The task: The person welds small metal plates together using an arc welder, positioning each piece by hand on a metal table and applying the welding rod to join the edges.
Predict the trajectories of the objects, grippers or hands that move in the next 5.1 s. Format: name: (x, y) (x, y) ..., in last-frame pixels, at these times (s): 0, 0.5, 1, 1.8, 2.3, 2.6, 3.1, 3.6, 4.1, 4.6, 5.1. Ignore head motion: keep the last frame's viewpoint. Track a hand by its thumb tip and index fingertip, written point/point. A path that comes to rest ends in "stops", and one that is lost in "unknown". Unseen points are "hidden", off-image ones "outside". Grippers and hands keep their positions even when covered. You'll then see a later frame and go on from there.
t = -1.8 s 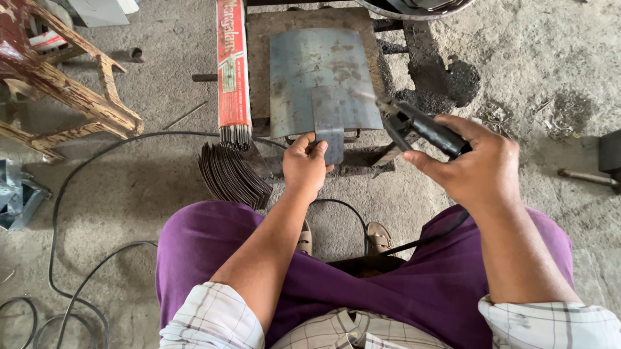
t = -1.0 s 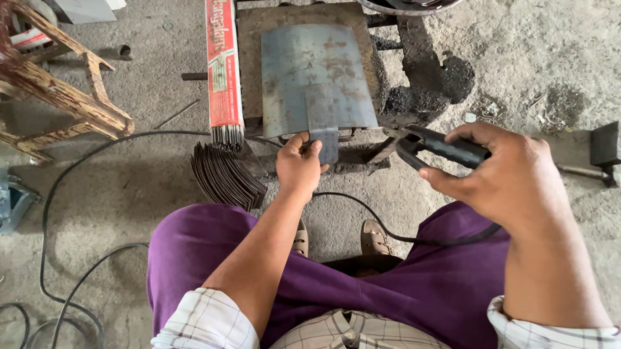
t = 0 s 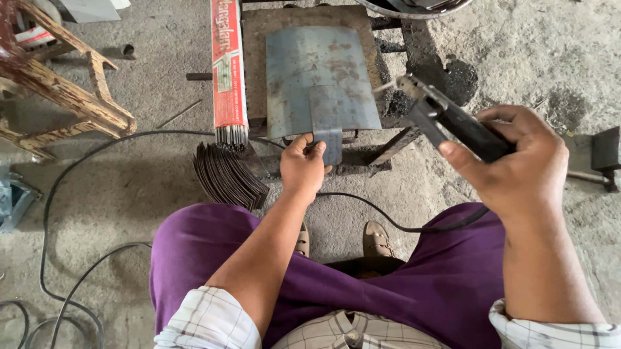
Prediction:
black electrode holder: (454, 120) (413, 121) (409, 124) (414, 123) (414, 124) (414, 124) (394, 121) (394, 120) (397, 122) (394, 122) (391, 122)
short welding rod stub: (384, 87) (364, 81) (359, 93) (366, 92) (360, 90) (356, 88) (350, 85) hidden hidden hidden hidden
right hand: (442, 144)/(474, 125) (401, 148)/(427, 125) (395, 158)/(428, 122) (398, 156)/(431, 121) (397, 156)/(428, 121) (400, 154)/(430, 119) (386, 145)/(404, 124) (387, 145)/(401, 122) (389, 145)/(402, 121) (383, 146)/(399, 118) (381, 150)/(398, 121)

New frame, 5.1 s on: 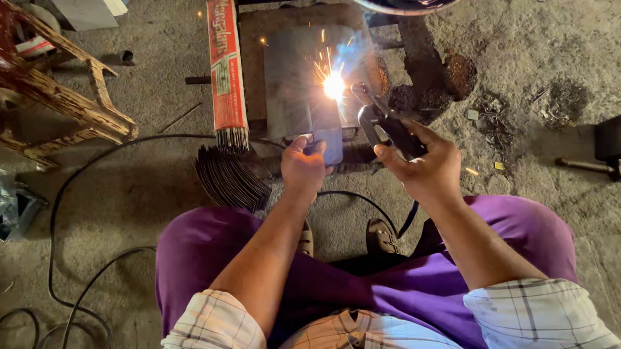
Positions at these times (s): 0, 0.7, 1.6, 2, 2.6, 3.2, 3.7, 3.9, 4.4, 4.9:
black electrode holder: (388, 121) (386, 125) (420, 91) (396, 124) (295, 188) (295, 179) (291, 177) (291, 176) (296, 177) (300, 172)
short welding rod stub: hidden hidden (391, 20) (362, 110) (294, 133) (297, 128) hidden hidden hidden hidden
small bent metal strip: (326, 125) (326, 126) (328, 124) (326, 125) (334, 117) (337, 116) (337, 112) (336, 113) hidden hidden
left hand: (323, 143)/(320, 137) (322, 145)/(318, 141) (323, 143)/(321, 140) (324, 143)/(324, 149) (329, 151)/(336, 162) (329, 151)/(336, 161) (330, 152)/(340, 159) (331, 152)/(341, 158) (330, 148)/(335, 149) (332, 145)/(337, 148)
right hand: (378, 149)/(395, 119) (374, 158)/(397, 125) (415, 131)/(421, 108) (396, 173)/(400, 117) (291, 240)/(288, 225) (287, 227)/(286, 213) (286, 227)/(284, 210) (287, 226)/(285, 210) (291, 221)/(288, 206) (296, 213)/(293, 201)

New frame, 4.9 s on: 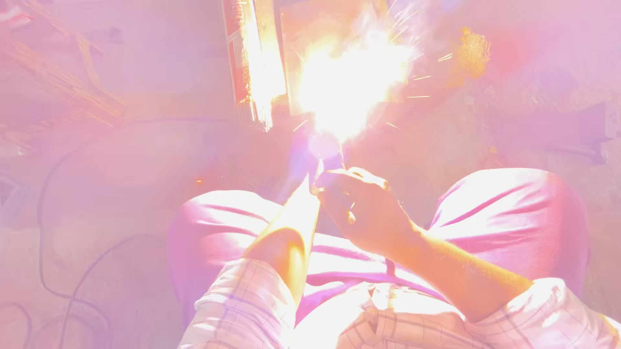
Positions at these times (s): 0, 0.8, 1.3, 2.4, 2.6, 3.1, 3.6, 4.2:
black electrode holder: (328, 157) (321, 158) (324, 159) (386, 125) (427, 126) (424, 145) stops
short welding rod stub: hidden hidden hidden (336, 68) (384, 85) (385, 110) hidden hidden
small bent metal strip: hidden (346, 120) (346, 116) (347, 117) (349, 117) (364, 117) (370, 118) hidden
left hand: (343, 142)/(347, 145) (345, 146)/(349, 151) (346, 141)/(350, 147) (344, 154)/(349, 165) (349, 157)/(348, 171) stops
right hand: (325, 196)/(321, 185) (317, 203)/(314, 190) (320, 201)/(318, 190) (389, 164)/(404, 138) (449, 154)/(447, 134) (455, 158)/(437, 153) (453, 154)/(434, 151) (455, 153)/(437, 153)

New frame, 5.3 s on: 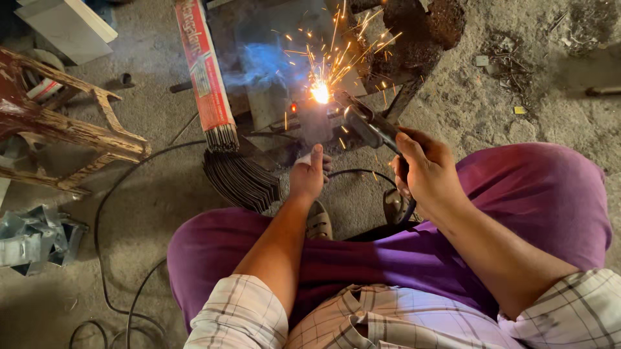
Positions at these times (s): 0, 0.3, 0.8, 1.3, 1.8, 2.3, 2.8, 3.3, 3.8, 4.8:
black electrode holder: (374, 122) (377, 125) (375, 126) (370, 120) (371, 125) (371, 125) (361, 98) (364, 107) stops
left hand: (318, 146)/(329, 161) (320, 150)/(330, 162) (317, 147)/(328, 161) (316, 146)/(327, 161) (317, 145)/(328, 160) (317, 147)/(329, 162) (353, 198)/(344, 197) (353, 195)/(343, 193) stops
right hand: (402, 137)/(389, 130) (404, 137)/(390, 139) (394, 144)/(385, 135) (400, 139)/(390, 130) (397, 140)/(387, 134) (399, 140)/(387, 134) (394, 107)/(382, 110) (391, 114)/(378, 119) (391, 116)/(378, 111) (388, 119)/(377, 116)

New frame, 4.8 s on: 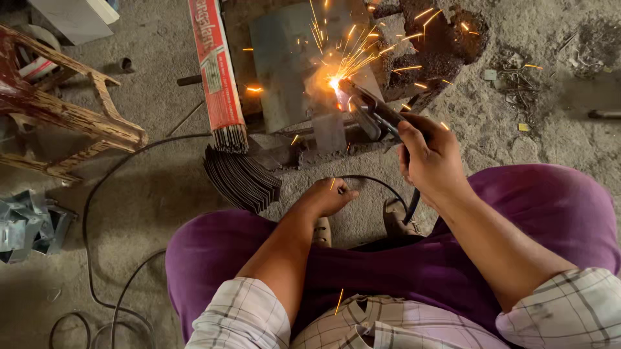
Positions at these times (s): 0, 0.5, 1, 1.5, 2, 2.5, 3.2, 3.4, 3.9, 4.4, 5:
black electrode holder: (376, 110) (378, 110) (376, 113) (372, 115) (375, 118) (458, 79) (574, 89) (578, 77) (613, 65) (584, 70) (490, 114)
short welding rod stub: hidden hidden hidden hidden hidden hidden outside (561, 19) hidden hidden hidden
long welding rod: hidden hidden hidden hidden hidden hidden hidden hidden (226, 167) (225, 232) (257, 199)
left hand: (355, 195)/(344, 194) (355, 195)/(346, 192) (356, 194)/(344, 192) (357, 195)/(347, 195) (356, 195)/(344, 196) (336, 184)/(325, 182) (217, 144)/(209, 150) (219, 147)/(215, 149) (244, 186)/(232, 191) (169, 222)/(164, 226) (257, 226)/(264, 211)
right hand: (403, 127)/(391, 122) (402, 126)/(390, 121) (399, 127)/(387, 122) (399, 130)/(388, 124) (394, 134)/(391, 123) (470, 99)/(430, 92) (571, 105)/(532, 81) (533, 116)/(601, 67) (571, 99)/(602, 93) (546, 100)/(563, 88) (478, 141)/(482, 105)

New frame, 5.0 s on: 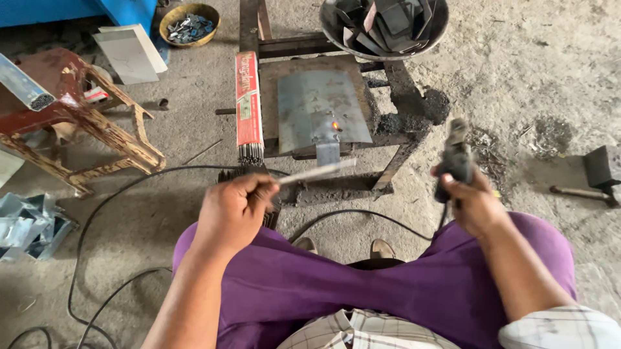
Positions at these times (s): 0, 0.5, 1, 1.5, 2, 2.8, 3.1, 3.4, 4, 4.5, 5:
black electrode holder: (454, 163) (412, 182) (415, 178) (416, 187) (427, 204) (399, 214) (421, 200) (408, 211) (374, 225) (345, 227) (324, 226)
long welding rod: (286, 179) (311, 191) (315, 200) (309, 167) (340, 107) (353, 150) (371, 132) (356, 145) (338, 164) (313, 155) (306, 183)
small bent metal strip: (326, 143) (326, 143) (326, 143) (326, 143) (326, 143) (334, 138) (333, 138) (332, 138) (326, 138) (317, 133) hidden
left hand: (283, 198)/(287, 192) (317, 187)/(304, 198) (327, 197)/(314, 209) (280, 170)/(272, 172) (286, 134)/(273, 128) (342, 166)/(341, 173) (343, 169)/(338, 183) (344, 170)/(341, 185) (349, 175)/(341, 185) (360, 209)/(349, 207) (357, 218)/(353, 213)
right hand: (446, 180)/(449, 158) (397, 194)/(414, 170) (401, 189)/(420, 172) (417, 190)/(409, 170) (416, 221)/(411, 197) (368, 234)/(398, 190) (390, 210)/(418, 196) (380, 228)/(404, 196) (364, 238)/(376, 202) (342, 244)/(349, 203) (326, 244)/(322, 205)

